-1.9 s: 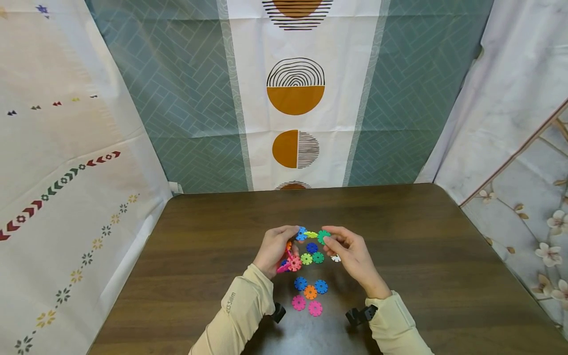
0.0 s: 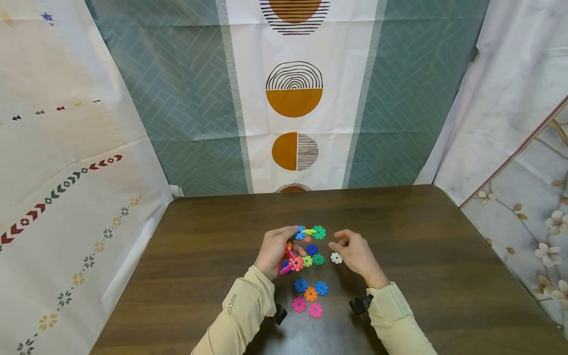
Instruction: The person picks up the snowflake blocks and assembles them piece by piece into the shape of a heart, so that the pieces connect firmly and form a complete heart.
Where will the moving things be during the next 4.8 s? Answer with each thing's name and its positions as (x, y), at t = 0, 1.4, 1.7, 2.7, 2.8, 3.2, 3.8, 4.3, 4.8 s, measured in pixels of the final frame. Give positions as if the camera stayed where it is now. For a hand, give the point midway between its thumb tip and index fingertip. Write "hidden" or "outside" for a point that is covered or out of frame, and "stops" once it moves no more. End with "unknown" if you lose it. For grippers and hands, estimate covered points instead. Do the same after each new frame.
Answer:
white snowflake block: (336, 257) (333, 246) (330, 235) (328, 231) (327, 231) (329, 231) (329, 229) (328, 230) (324, 231)
right hand: (330, 241) (333, 248) (329, 236) (325, 232) (324, 233) (323, 232) (324, 231) (327, 228) (339, 236)

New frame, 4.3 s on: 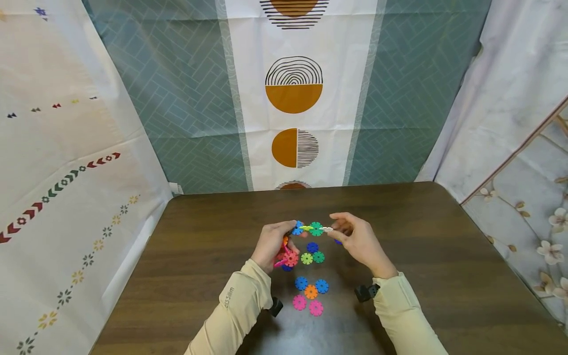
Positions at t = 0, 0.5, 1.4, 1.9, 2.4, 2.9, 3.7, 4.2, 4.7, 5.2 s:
multicolored snowflake block chain: (287, 241) (283, 241) (280, 241) (281, 240) (283, 239) (285, 239) (284, 237) (289, 209) (294, 199) (294, 217)
green snowflake block: (316, 229) (313, 229) (310, 229) (310, 226) (312, 226) (314, 226) (314, 226) (324, 215) (324, 213) (309, 223)
white snowflake block: (328, 229) (324, 229) (322, 228) (322, 226) (324, 226) (325, 226) (325, 228) (333, 221) (331, 221) (313, 232)
dark blue snowflake block: (338, 242) (338, 242) (339, 237) (337, 227) (334, 229) (334, 229) (333, 232) (339, 228) (335, 229) (323, 239)
left hand: (296, 223) (293, 223) (291, 224) (291, 223) (293, 222) (295, 221) (295, 219) (284, 212) (281, 206) (298, 209)
right hand: (327, 226) (339, 234) (339, 238) (335, 225) (333, 226) (334, 227) (331, 230) (338, 225) (333, 227) (319, 236)

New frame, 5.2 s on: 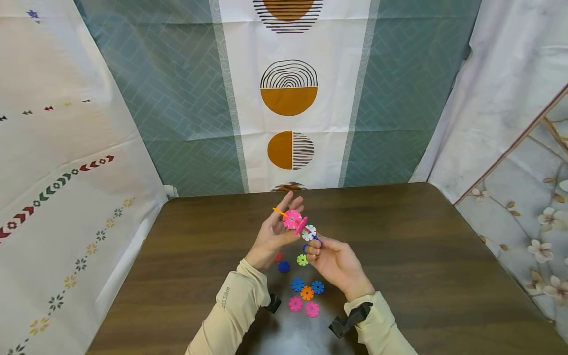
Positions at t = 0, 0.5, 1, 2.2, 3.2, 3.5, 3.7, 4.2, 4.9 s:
multicolored snowflake block chain: (289, 218) (281, 219) (273, 208) (267, 204) (273, 208) stops
green snowflake block: (305, 225) (288, 237) (281, 235) (269, 238) (270, 245) stops
white snowflake block: (309, 233) (292, 242) (284, 244) (272, 248) (270, 256) (273, 257) stops
dark blue snowflake block: (318, 240) (297, 250) (291, 253) (276, 257) (273, 265) (275, 267) stops
dark blue snowflake block: (306, 248) (306, 248) (306, 248) (310, 247) (315, 205) (312, 203) (311, 203) (309, 207) (308, 209)
left hand: (293, 210) (290, 214) (281, 205) (274, 208) (278, 217) (283, 219) stops
right hand: (315, 237) (297, 249) (289, 249) (304, 250) (310, 202) (307, 198) (307, 200) (305, 202) (303, 206)

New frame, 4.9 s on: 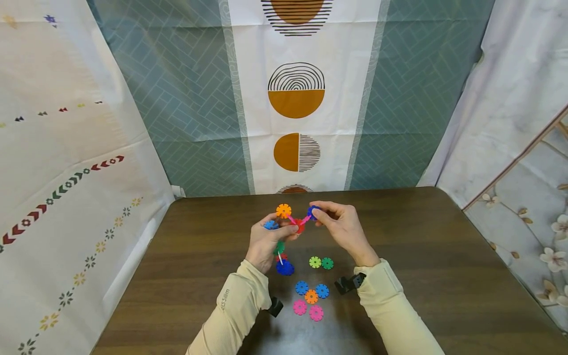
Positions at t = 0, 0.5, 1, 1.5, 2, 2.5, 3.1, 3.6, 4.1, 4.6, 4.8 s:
multicolored snowflake block chain: (283, 212) (285, 212) (289, 208) (292, 222) (285, 226) (281, 226) stops
green snowflake block: (280, 248) (282, 247) (285, 244) (289, 263) (290, 267) (289, 268) (287, 269) (286, 270) stops
white snowflake block: (280, 258) (282, 257) (286, 255) (292, 275) (296, 278) (295, 279) (293, 280) (293, 282) (293, 283) stops
dark blue snowflake block: (283, 267) (286, 266) (288, 264) (296, 285) (302, 288) (303, 288) (300, 291) (299, 292) (299, 294) stops
dark blue snowflake block: (314, 212) (314, 212) (318, 209) (320, 214) (312, 213) (306, 210) (304, 213) (302, 214) (304, 216) stops
green snowflake block: (328, 263) (328, 263) (328, 263) (328, 263) (328, 263) (328, 263) (329, 258) (320, 220) stops
right hand: (309, 209) (310, 207) (315, 206) (317, 210) (320, 219) (317, 260) (320, 256) (318, 220) (315, 219) stops

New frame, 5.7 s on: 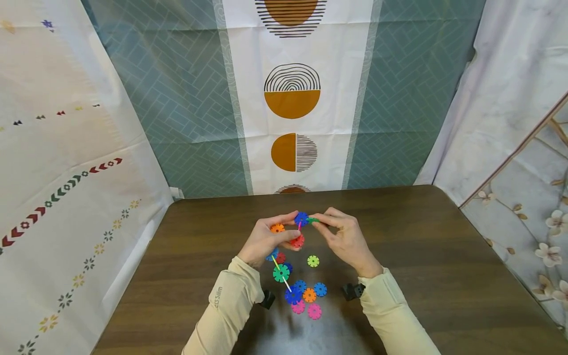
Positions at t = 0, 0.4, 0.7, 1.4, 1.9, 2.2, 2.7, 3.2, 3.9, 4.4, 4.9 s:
multicolored snowflake block chain: (278, 230) (279, 230) (280, 230) (282, 231) (280, 246) (278, 245) (277, 245) stops
green snowflake block: (281, 273) (283, 273) (284, 273) (288, 277) (289, 284) (288, 283) (288, 284) (287, 284) (288, 285) (289, 284) (290, 278)
white snowflake block: (288, 285) (289, 285) (290, 285) (296, 289) (297, 293) (297, 294) (297, 295) (296, 294) (296, 295) (298, 293) (299, 286)
dark blue snowflake block: (293, 295) (294, 295) (295, 294) (301, 298) (305, 302) (305, 302) (305, 302) (304, 303) (304, 304) (306, 301) (307, 293)
dark blue snowflake block: (301, 219) (303, 220) (304, 221) (306, 220) (295, 222) (293, 222) (292, 221) (291, 221) (293, 222) (294, 221) (288, 217)
green snowflake block: (312, 220) (312, 221) (314, 222) (317, 220) (307, 221) (304, 221) (303, 220) (302, 219) (302, 220) (302, 219) (296, 215)
lime snowflake block: (313, 260) (313, 260) (313, 260) (313, 260) (313, 260) (313, 260) (314, 259) (318, 220) (311, 219) (311, 218) (305, 214)
right hand: (309, 223) (308, 226) (310, 225) (314, 224) (307, 232) (308, 253) (310, 262) (317, 220) (312, 218) (312, 216) (309, 263)

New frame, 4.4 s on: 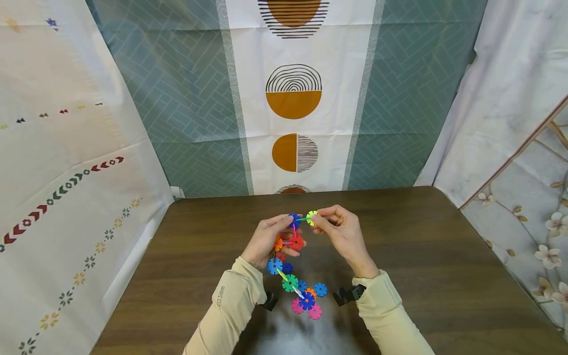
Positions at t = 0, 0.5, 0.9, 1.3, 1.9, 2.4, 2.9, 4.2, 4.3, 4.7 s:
multicolored snowflake block chain: (279, 245) (275, 242) (274, 241) (274, 243) (272, 247) (273, 254) (273, 257) (269, 255) stops
white snowflake block: (299, 293) (299, 286) (301, 285) (303, 285) (305, 290) (307, 295) (308, 300) (312, 286) stops
dark blue snowflake block: (307, 301) (307, 293) (308, 291) (311, 290) (315, 295) (317, 300) (318, 306) (322, 288) stops
dark blue snowflake block: (295, 221) (289, 217) (287, 216) (284, 217) (284, 221) (283, 221) (281, 226) (275, 230) stops
green snowflake block: (304, 219) (298, 215) (295, 213) (293, 213) (293, 218) (293, 220) hidden hidden hidden hidden
lime snowflake block: (312, 218) (307, 213) (304, 210) (302, 210) (301, 215) (300, 218) (301, 222) (289, 214) stops
light blue snowflake block: (320, 290) (320, 290) (318, 286) (317, 261) (315, 220) (313, 222) (312, 225) (301, 217) stops
right hand: (313, 216) (310, 263) (314, 290) (313, 278) (312, 225) (309, 226) (307, 229) (309, 280) unknown

